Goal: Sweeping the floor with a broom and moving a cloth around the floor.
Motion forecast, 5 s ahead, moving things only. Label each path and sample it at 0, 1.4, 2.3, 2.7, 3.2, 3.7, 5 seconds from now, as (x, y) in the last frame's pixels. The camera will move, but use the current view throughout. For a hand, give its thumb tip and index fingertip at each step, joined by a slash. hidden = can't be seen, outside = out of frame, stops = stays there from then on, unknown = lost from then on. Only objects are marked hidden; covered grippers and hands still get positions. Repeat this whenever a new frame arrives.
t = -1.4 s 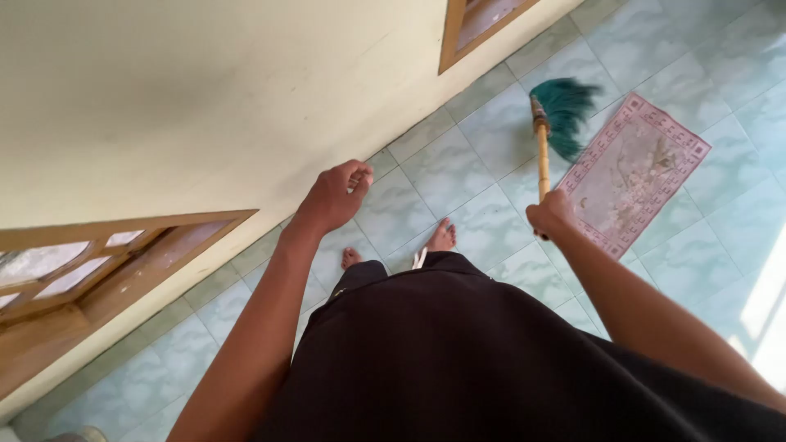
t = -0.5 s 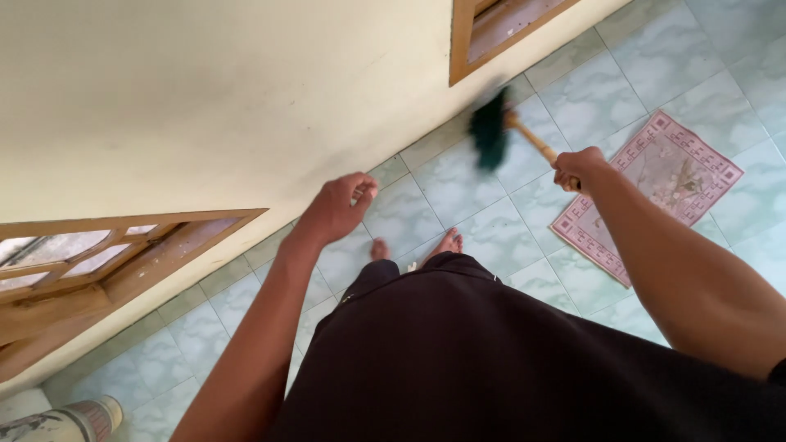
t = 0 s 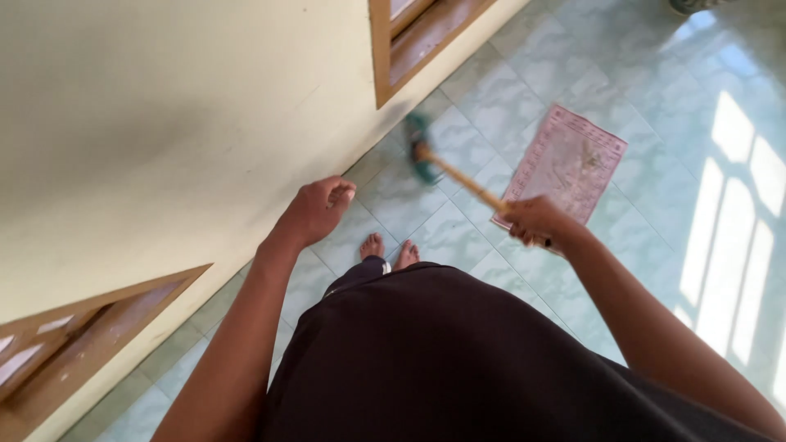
broom with green bristles and bamboo handle: (459, 177) (510, 212) (581, 92) (509, 155) (612, 97) (655, 84) (606, 77)
left hand: (350, 195)/(350, 192) (543, 191)/(533, 188) (517, 114)/(508, 116) (538, 111)/(529, 114) (564, 93)/(554, 97) (633, 51)/(617, 55) (628, 14)/(617, 20)
right hand: (502, 216)/(502, 215) (564, 231)/(548, 222) (621, 124)/(617, 128) (544, 164)/(532, 164) (648, 133)/(649, 140) (720, 108)/(699, 107) (681, 92)/(651, 88)

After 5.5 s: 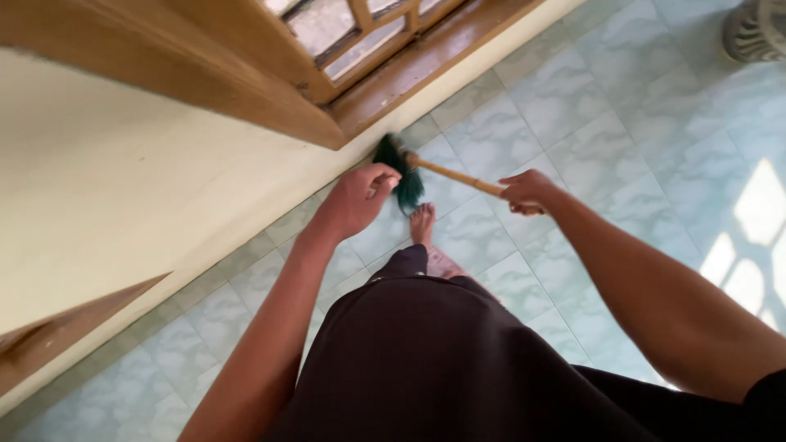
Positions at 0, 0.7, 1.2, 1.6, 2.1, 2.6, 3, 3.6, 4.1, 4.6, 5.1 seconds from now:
broom with green bristles and bamboo handle: (450, 174) (631, 191) (580, 224) (700, 260) (731, 288) (493, 206) (508, 133) (607, 116) (687, 44) outside outside
left hand: (394, 181)/(396, 177) (497, 187)/(496, 184) (631, 229)/(619, 221) (707, 249)/(690, 241) (700, 237)/(679, 229) (543, 186)/(534, 180) (432, 157)/(428, 155) (553, 74)/(544, 76) outside outside outside
right hand: (501, 196)/(499, 186) (633, 235)/(629, 236) (607, 256)/(605, 264) (726, 298)/(733, 305) (758, 340)/(740, 337) (524, 221)/(527, 228) (543, 158)/(553, 160) (636, 168)/(622, 168) (691, 89)/(705, 97) outside outside

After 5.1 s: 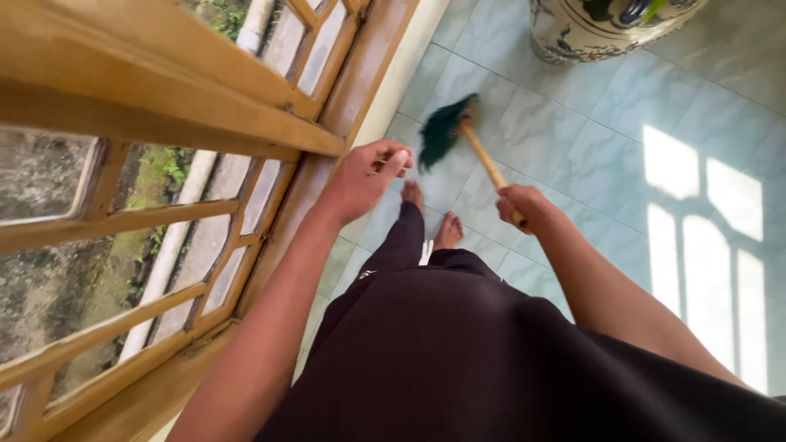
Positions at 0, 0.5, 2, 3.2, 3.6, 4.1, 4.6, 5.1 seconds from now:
broom with green bristles and bamboo handle: (481, 155) (530, 143) (465, 87) (577, 155) (644, 185) (618, 135) (478, 51) (563, 74)
left hand: (403, 155)/(409, 156) (421, 64)/(421, 67) outside (690, 86)/(681, 84) (653, 65)/(645, 63) outside outside outside
right hand: (501, 189)/(506, 199) (537, 191)/(534, 203) (497, 124)/(492, 118) (611, 195)/(599, 196) (646, 223)/(644, 233) (665, 186)/(658, 200) (522, 87)/(528, 99) (575, 111)/(569, 120)

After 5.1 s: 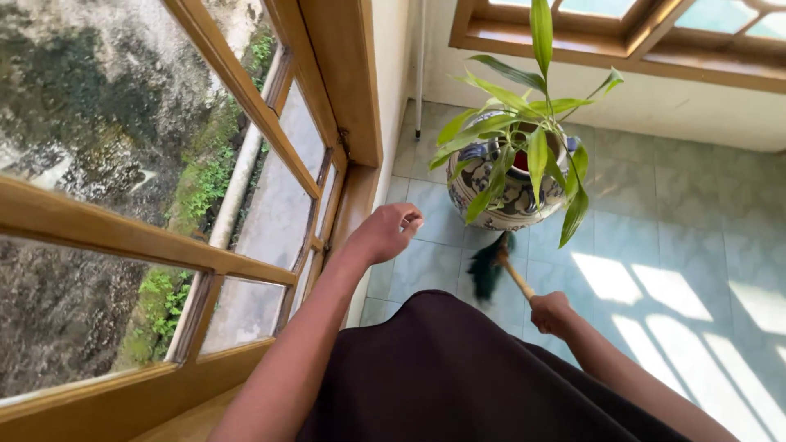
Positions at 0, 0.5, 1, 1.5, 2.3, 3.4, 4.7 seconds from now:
broom with green bristles and bamboo handle: (515, 276) (465, 280) (516, 282) (641, 312) (651, 332) (579, 307) (441, 233)
left hand: (419, 223)/(419, 221) (426, 230)/(427, 228) (471, 247)/(466, 246) (584, 250)/(574, 248) (648, 263)/(634, 260) (613, 284)/(600, 281) (422, 252)/(419, 249)
right hand: (537, 303)/(537, 312) (504, 307)/(505, 315) (555, 316)/(559, 327) (672, 360)/(673, 362) (687, 377)/(690, 388) (626, 342)/(622, 344) (472, 260)/(473, 264)

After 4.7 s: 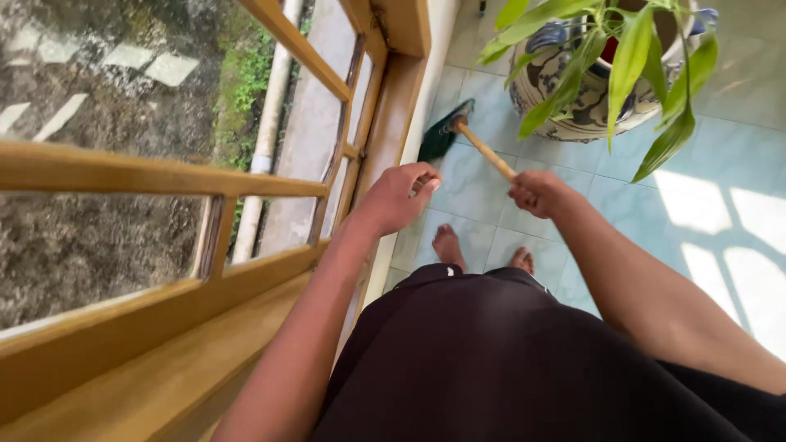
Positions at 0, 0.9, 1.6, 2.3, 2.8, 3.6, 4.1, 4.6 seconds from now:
broom with green bristles and bamboo handle: (481, 147) (552, 225) (734, 266) (549, 323) (659, 275) (674, 279) (735, 242) outside
left hand: (437, 186)/(436, 180) (486, 192)/(485, 190) (677, 325)/(661, 313) (627, 351)/(614, 337) (628, 341)/(617, 329) (713, 253)/(699, 246) outside/(779, 231) outside
right hand: (514, 180)/(514, 185) (602, 278)/(603, 271) (780, 335)/(781, 339) (599, 342)/(590, 328) (723, 325)/(724, 328) (741, 330)/(733, 319) outside outside

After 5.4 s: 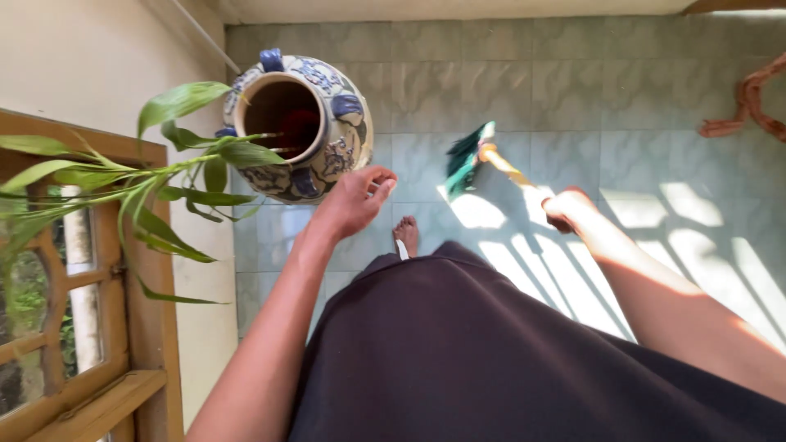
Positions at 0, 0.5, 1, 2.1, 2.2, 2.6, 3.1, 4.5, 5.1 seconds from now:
broom with green bristles and bamboo handle: (510, 171) (473, 121) (503, 43) outside outside outside outside outside outside
left hand: (392, 183)/(392, 176) (414, 135)/(413, 132) (464, 15)/(457, 18) outside outside outside outside outside outside
right hand: (539, 205)/(545, 216) (518, 173)/(519, 183) (545, 69)/(556, 76) outside outside outside outside outside outside

